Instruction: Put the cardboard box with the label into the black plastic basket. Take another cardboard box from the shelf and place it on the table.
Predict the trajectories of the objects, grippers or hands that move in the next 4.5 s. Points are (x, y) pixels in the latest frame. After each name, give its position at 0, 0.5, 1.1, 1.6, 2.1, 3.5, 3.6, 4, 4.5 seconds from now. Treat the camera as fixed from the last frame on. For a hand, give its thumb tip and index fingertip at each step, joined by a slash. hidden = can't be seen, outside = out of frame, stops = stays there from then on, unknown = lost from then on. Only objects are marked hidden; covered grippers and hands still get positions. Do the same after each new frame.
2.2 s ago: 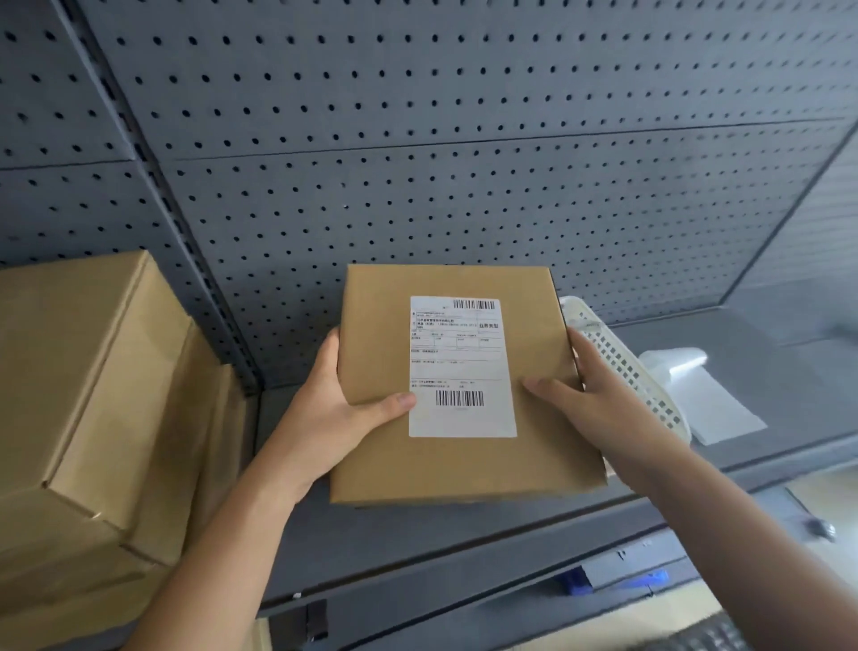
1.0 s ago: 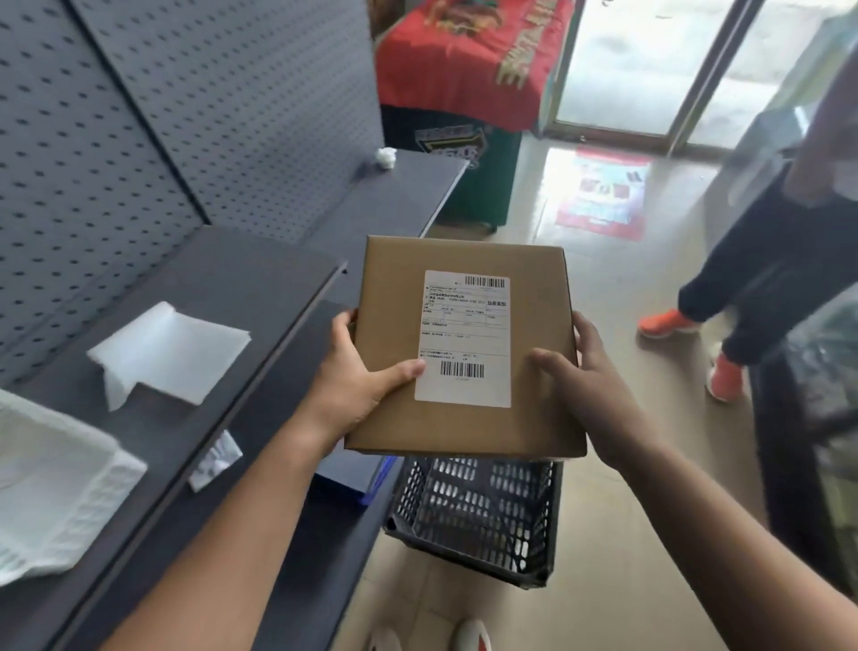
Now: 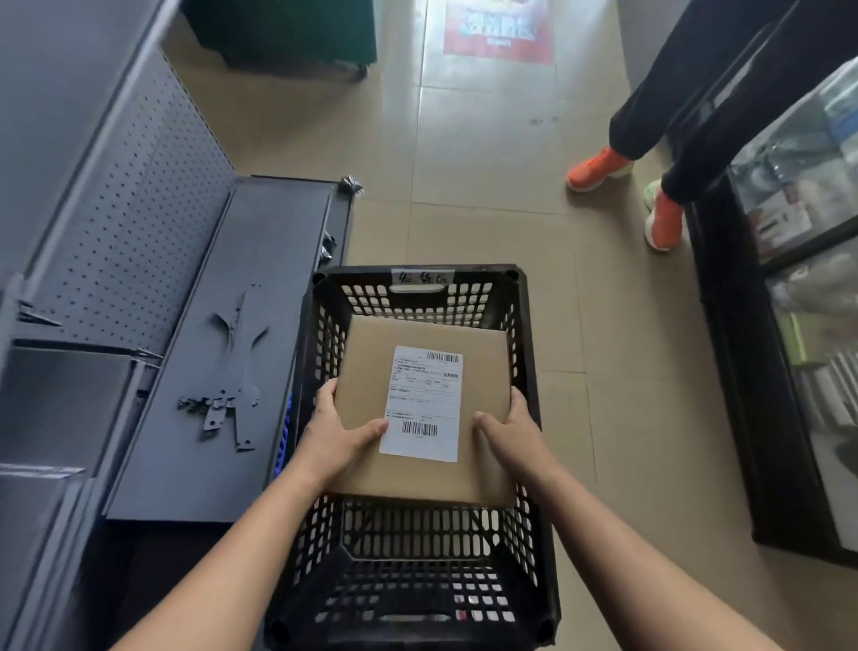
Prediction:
cardboard box with intact label: (424, 409) (409, 414) (411, 409) (376, 413) (376, 413) hidden hidden hidden hidden
left hand: (387, 422)/(336, 379) (386, 436)/(345, 407) (384, 425)/(347, 400) (381, 460)/(344, 426) outside unknown
right hand: (474, 412)/(506, 386) (459, 409)/(471, 400) (455, 400)/(479, 395) (459, 425)/(479, 402) (248, 493)/(240, 433) unknown

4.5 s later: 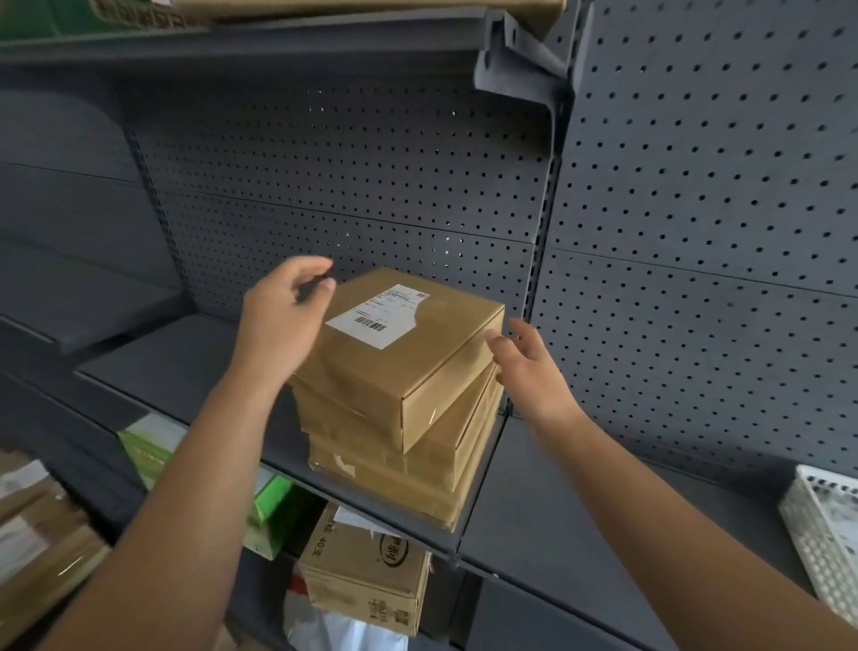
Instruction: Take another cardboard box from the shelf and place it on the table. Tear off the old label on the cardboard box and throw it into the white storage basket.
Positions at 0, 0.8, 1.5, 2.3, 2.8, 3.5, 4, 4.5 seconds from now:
taped brown cardboard box: (391, 342) (437, 334) (670, 433) (635, 507) stops
torn old shipping label: (381, 315) (444, 308) (665, 406) (634, 488) stops
left hand: (324, 283)/(326, 265) (356, 291)/(345, 321) (604, 391)/(578, 391) (580, 465)/(542, 462) (594, 460)/(581, 421) stops
right hand: (492, 326)/(508, 314) (526, 331)/(536, 305) (796, 450)/(796, 413) (727, 522)/(726, 492) (725, 511)/(738, 472) (640, 447)/(618, 424) (633, 440)/(613, 432) (617, 430)/(615, 432)

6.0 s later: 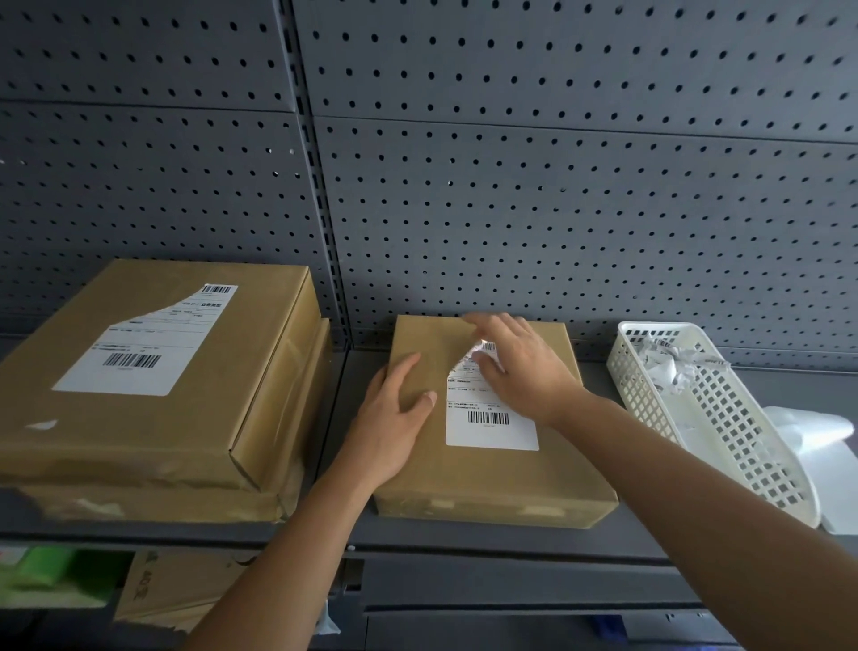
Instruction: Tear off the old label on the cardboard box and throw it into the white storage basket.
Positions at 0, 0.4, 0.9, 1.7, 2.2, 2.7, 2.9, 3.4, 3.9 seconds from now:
torn old shipping label: (487, 401) (488, 408) (489, 414) (514, 412) (513, 344) (530, 354) (548, 340) (547, 370) (557, 366)
right hand: (480, 359)/(469, 335) (481, 353)/(473, 361) (504, 369)/(500, 379) (564, 350)/(556, 365) (515, 336)/(561, 323) (556, 338)/(556, 325) (511, 357)/(540, 339) (534, 346)/(538, 351) (522, 348)/(542, 366)

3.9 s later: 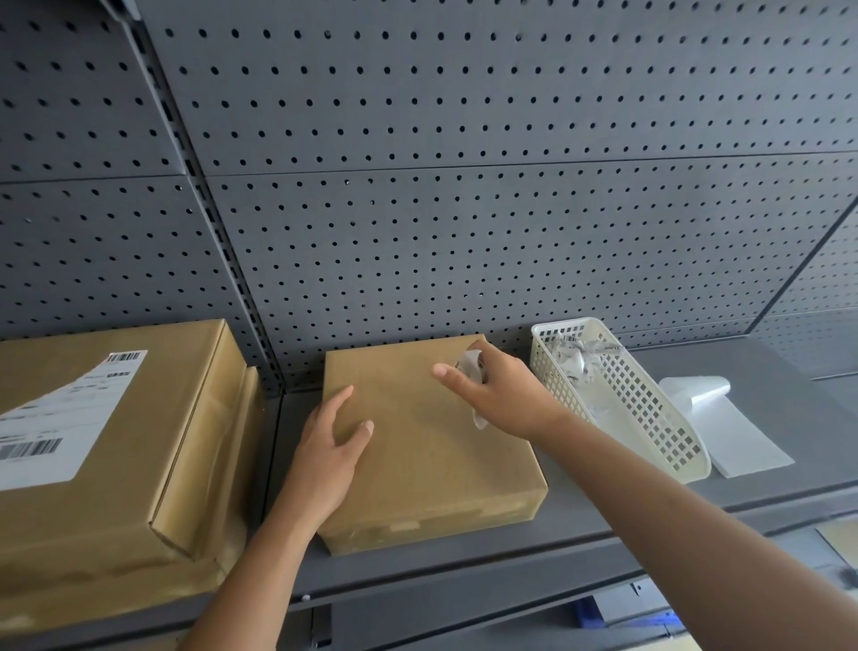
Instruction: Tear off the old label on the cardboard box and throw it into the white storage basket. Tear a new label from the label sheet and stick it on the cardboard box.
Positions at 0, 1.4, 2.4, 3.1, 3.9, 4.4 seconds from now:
torn old shipping label: (473, 376) (537, 357) (575, 359) (573, 352) (589, 371) (589, 371)
left hand: (368, 416)/(353, 380) (372, 416)/(360, 379) (381, 411)/(366, 377) (380, 411)/(365, 377) (477, 370)/(463, 331) (648, 373)/(640, 333)
right hand: (439, 365)/(462, 378) (539, 355)/(525, 337) (597, 353)/(577, 355) (601, 345)/(575, 336) (719, 364)/(686, 338) (752, 419)/(727, 378)

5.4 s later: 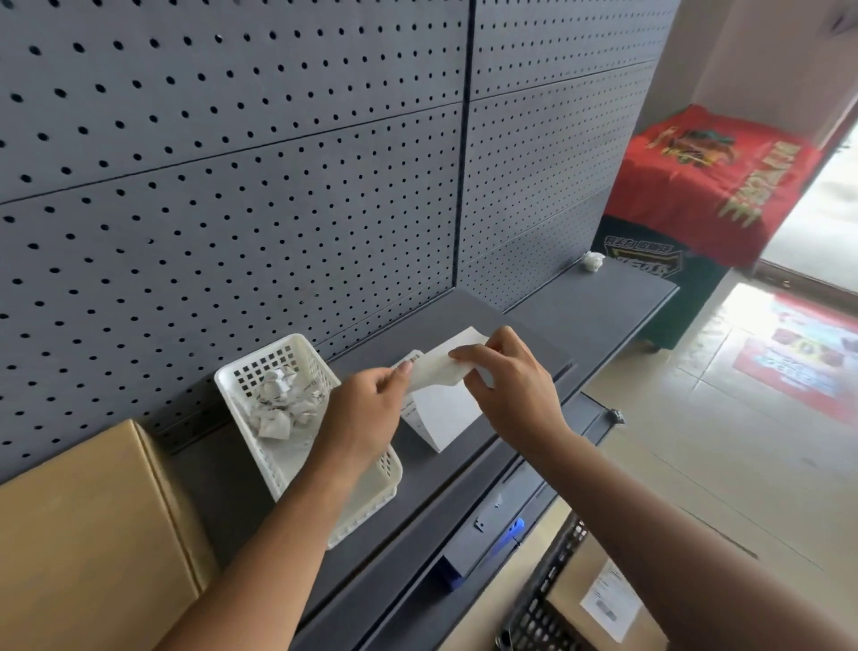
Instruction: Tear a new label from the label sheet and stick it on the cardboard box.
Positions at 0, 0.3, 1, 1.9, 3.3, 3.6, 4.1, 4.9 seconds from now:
new white shipping label: (436, 370) (484, 392) (531, 434) (510, 436) (500, 437) (499, 434) (502, 434) (529, 415)
folded white label sheet strip: (442, 392) (450, 393) (489, 426) (476, 430) (471, 440) (468, 436) (469, 433) (491, 454)
left hand: (409, 357)/(410, 394) (462, 369)/(472, 396) (534, 446)/(545, 454) (532, 464)/(539, 462) (511, 468)/(513, 462) (507, 467)/(508, 455) (503, 467)/(509, 456) (492, 499)/(497, 501)
right hand: (463, 368)/(454, 351) (517, 410)/(508, 386) (566, 471)/(544, 445) (534, 462)/(526, 445) (513, 459)/(512, 452) (511, 458)/(509, 455) (509, 458)/(506, 456) (551, 378)/(553, 378)

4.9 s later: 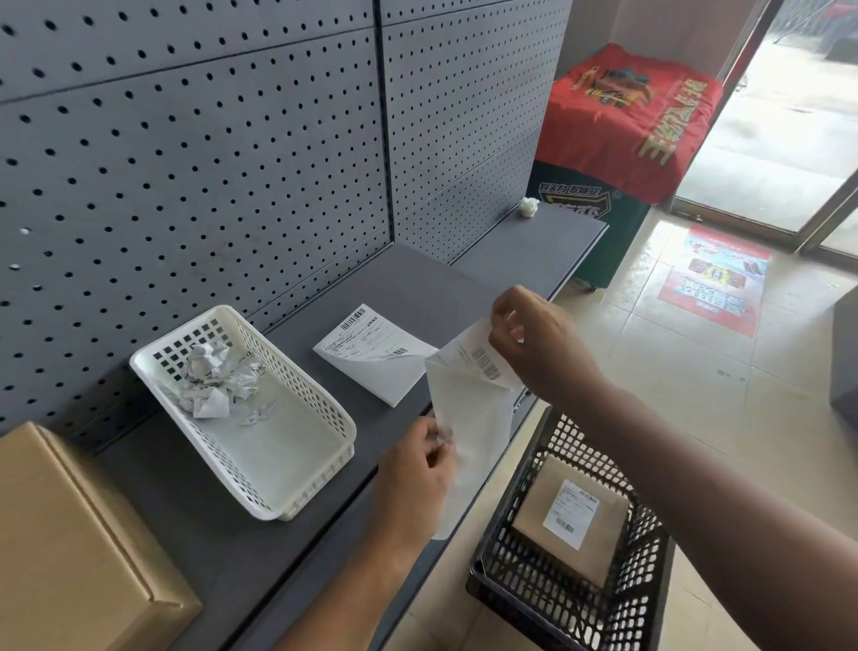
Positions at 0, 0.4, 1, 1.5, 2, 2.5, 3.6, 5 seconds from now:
new white shipping label: (476, 354) (472, 315) (466, 273) (448, 227) (399, 284) (288, 331) outside outside
folded white label sheet strip: (436, 389) (432, 368) (418, 360) (408, 384) stops
left hand: (449, 441)/(454, 442) (448, 450)/(450, 458) (440, 461)/(440, 469) (461, 468)/(437, 469) (345, 285)/(388, 313) (254, 321)/(265, 306) outside outside
right hand: (494, 315)/(495, 315) (488, 249)/(492, 252) (508, 189)/(507, 191) (489, 213)/(487, 212) (427, 303)/(425, 309) (327, 356)/(307, 356) outside outside

